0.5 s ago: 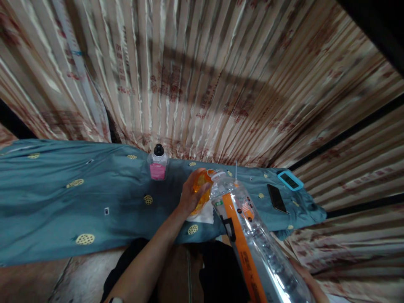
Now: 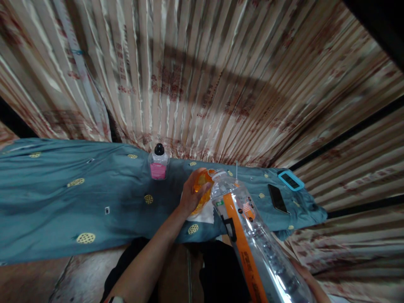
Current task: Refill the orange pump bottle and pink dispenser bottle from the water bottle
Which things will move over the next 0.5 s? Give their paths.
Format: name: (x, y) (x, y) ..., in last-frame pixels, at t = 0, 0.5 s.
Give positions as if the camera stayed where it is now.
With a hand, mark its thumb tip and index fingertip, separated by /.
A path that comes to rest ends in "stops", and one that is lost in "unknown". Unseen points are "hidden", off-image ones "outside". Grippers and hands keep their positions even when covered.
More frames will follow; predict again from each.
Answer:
right hand: (281, 265)/(288, 247) (278, 249)/(279, 236)

